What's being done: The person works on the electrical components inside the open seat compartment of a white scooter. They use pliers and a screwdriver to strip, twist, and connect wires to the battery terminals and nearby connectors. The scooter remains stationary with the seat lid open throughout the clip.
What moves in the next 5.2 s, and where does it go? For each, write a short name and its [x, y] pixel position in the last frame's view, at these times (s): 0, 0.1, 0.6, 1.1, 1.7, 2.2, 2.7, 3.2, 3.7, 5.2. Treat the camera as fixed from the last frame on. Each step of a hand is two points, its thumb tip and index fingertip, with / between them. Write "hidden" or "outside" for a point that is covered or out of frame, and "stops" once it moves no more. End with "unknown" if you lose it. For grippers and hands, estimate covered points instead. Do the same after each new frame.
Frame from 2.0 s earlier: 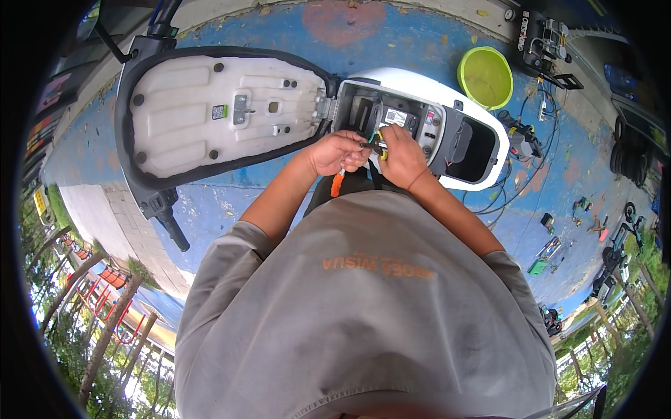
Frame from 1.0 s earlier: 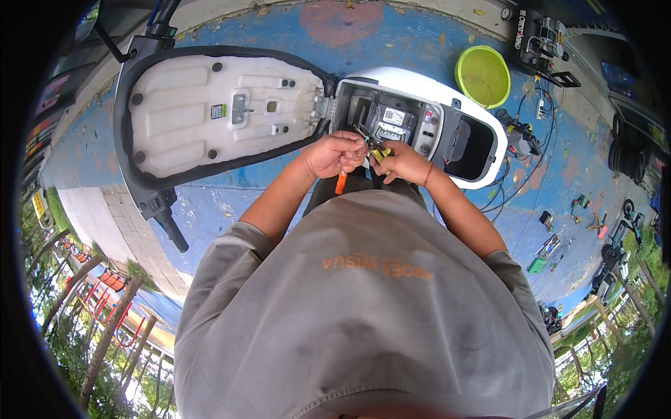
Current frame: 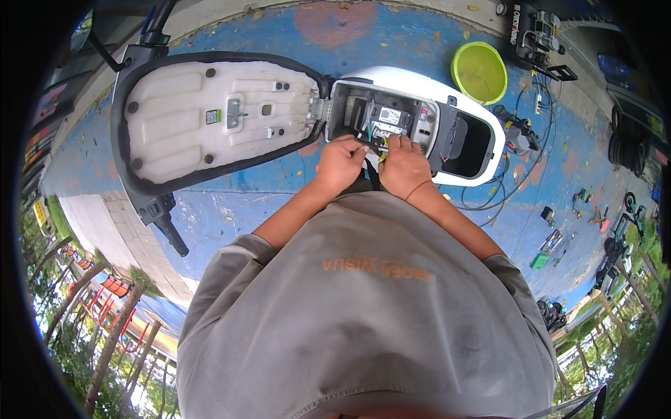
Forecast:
yellow-handled pliers: [382, 154] [381, 155] [376, 158] [380, 151] [380, 122] [403, 120] [393, 114] [402, 119] [391, 152] [389, 105]
cable with orange connector: [318, 168] [316, 166] [313, 163] [363, 140] [314, 169] [343, 165] [366, 107] [345, 184] [342, 188] [309, 137]
left hand: [366, 150]/[361, 153] [365, 149]/[362, 152] [362, 146]/[363, 145] [362, 145]/[364, 146] [366, 151]/[366, 147] [363, 136]/[358, 149] [364, 140]/[366, 126] [361, 126]/[364, 125] [366, 139]/[369, 145] [360, 123]/[364, 117]
right hand: [386, 162]/[393, 143] [384, 161]/[392, 144] [376, 167]/[374, 172] [381, 163]/[381, 153] [366, 129]/[370, 135] [388, 121]/[386, 123] [377, 114]/[375, 116] [391, 122]/[392, 127] [390, 162]/[395, 151] [377, 120]/[381, 125]

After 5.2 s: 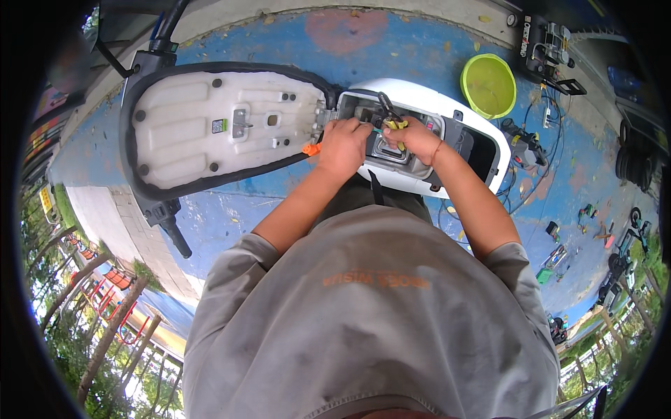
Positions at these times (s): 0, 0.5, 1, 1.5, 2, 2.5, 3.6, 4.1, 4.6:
yellow-handled pliers: [393, 119] [389, 129] [660, 257] hidden hidden hidden [437, 148] [389, 160] [386, 160]
cable with orange connector: [312, 149] [353, 183] [350, 187] [345, 186] [342, 186] [344, 185] [373, 125] [323, 183] [326, 189]
left hand: [363, 137]/[367, 130] [383, 157]/[386, 166] [372, 149]/[377, 155] [368, 146]/[372, 152] [358, 139]/[363, 142] [366, 138]/[370, 142] [368, 141]/[373, 142] [368, 155]/[366, 157] [373, 160]/[371, 160]

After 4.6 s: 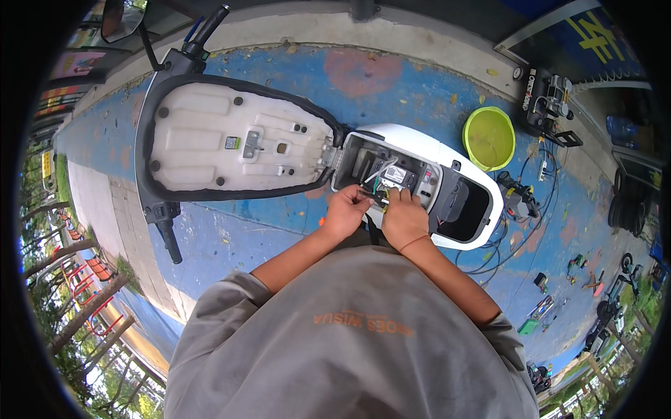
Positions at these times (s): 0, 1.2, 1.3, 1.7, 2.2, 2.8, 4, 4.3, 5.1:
yellow-handled pliers: [384, 202] [386, 219] [385, 221] [380, 224] [394, 220] stops
cable with orange connector: [323, 222] [324, 222] [324, 221] [366, 208] [371, 194] [321, 227] [321, 219] [321, 219] [373, 191]
left hand: [372, 201]/[370, 201] [381, 216]/[375, 213] [381, 216]/[375, 214] [380, 215]/[369, 217] [372, 205]/[371, 210] [369, 205]/[373, 204] [369, 203]/[370, 199] [369, 202]/[370, 198] [371, 196]/[375, 203]
right hand: [392, 210]/[394, 197] [387, 229]/[387, 225] [383, 233]/[381, 230] [378, 233]/[373, 230] [391, 232]/[391, 228] [400, 230]/[406, 219] [400, 227]/[405, 220] [398, 226]/[403, 222] [387, 223]/[399, 241]

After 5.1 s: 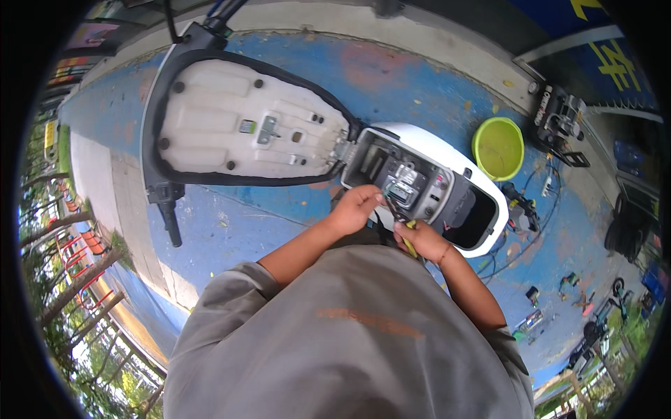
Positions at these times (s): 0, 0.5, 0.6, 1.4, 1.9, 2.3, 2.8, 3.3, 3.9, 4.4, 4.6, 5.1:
yellow-handled pliers: [405, 224] [427, 214] [429, 213] [413, 214] [398, 212] [397, 214] [397, 218] [410, 220] [398, 219] [381, 217] [381, 218] [382, 212]
cable with orange connector: [386, 192] [398, 185] [399, 184] [369, 176] [376, 181] [375, 182] [325, 206] [320, 205] [314, 205] [313, 194] stops
left hand: [383, 197]/[386, 205] [407, 214]/[396, 204] [408, 214]/[396, 207] [362, 187]/[370, 190] [371, 192]/[378, 188] [372, 193]/[382, 186] [373, 197]/[380, 188] [378, 207]/[365, 205] [361, 205]/[364, 205] [362, 212]/[366, 204] [362, 212]/[366, 204] [361, 203]/[365, 199]
right hand: [396, 226]/[405, 245] [423, 220]/[429, 222] [423, 216]/[430, 223] [405, 216]/[412, 217] [393, 215]/[404, 215] [390, 216]/[401, 218] [390, 219]/[401, 222] [403, 215]/[410, 223] [394, 224]/[402, 223] [378, 224]/[387, 227] stops

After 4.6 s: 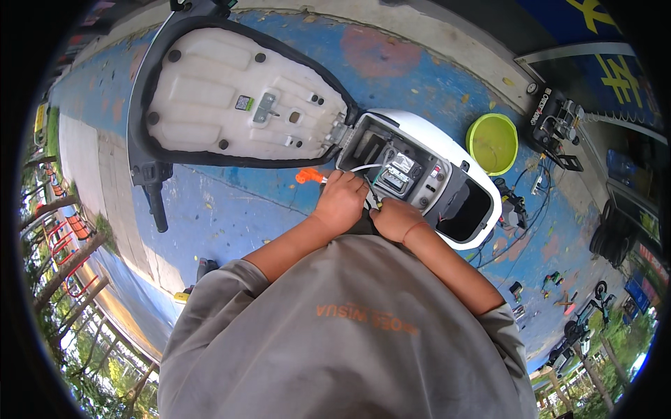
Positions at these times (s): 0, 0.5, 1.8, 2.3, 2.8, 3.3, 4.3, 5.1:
yellow-handled pliers: [379, 204] [379, 199] [388, 207] [387, 209] [385, 211] [394, 199] [389, 200] [387, 203]
cable with orange connector: [310, 176] [308, 175] [371, 187] [325, 195] [324, 197] [331, 189] [321, 173] [328, 188]
left hand: [359, 198]/[364, 190] [359, 188]/[362, 185] [389, 200]/[365, 196] [388, 198]/[363, 198] [389, 201]/[363, 201] [381, 194]/[375, 197] [373, 191]/[374, 190] [373, 193]/[374, 191]
right hand: [373, 211]/[383, 214] [372, 209]/[378, 214] [376, 211]/[376, 212] [376, 209]/[376, 212] [377, 208]/[375, 213] [392, 206]/[396, 195] [385, 205]/[389, 205] [379, 210]/[377, 208]

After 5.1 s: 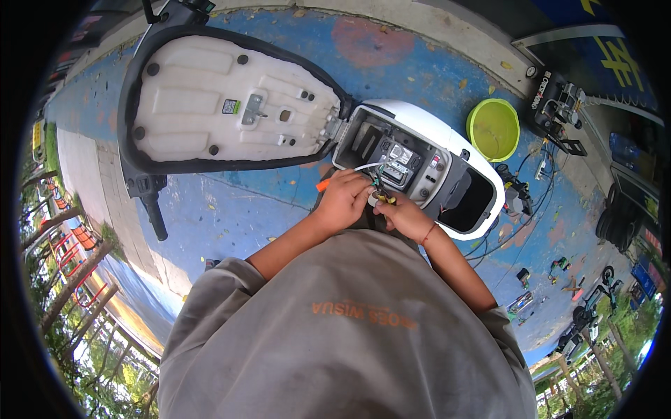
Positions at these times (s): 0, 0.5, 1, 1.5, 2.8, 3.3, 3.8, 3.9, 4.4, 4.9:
yellow-handled pliers: [385, 197] [393, 177] [388, 182] [384, 175] [398, 187] [402, 188] [396, 201] [396, 201] [395, 192] [401, 180]
cable with orange connector: [323, 185] [325, 194] [372, 182] [366, 178] [360, 213] [348, 215] [352, 212] [353, 213] [375, 170] [381, 178]
left hand: [370, 189]/[370, 186] [371, 189]/[372, 189] [370, 189]/[370, 197] [372, 178]/[371, 182] [375, 166]/[382, 172] [371, 168]/[378, 171] [369, 166]/[378, 171] [369, 167]/[378, 172] [371, 173]/[377, 174] [377, 182]/[378, 186]
right hand: [377, 205]/[375, 202] [374, 184]/[379, 184] [376, 185]/[379, 182] [386, 181]/[384, 171] [398, 196]/[411, 179] [395, 194]/[407, 190] [395, 193]/[393, 215] [396, 194]/[393, 215] [389, 196]/[395, 191] [383, 178]/[385, 180]

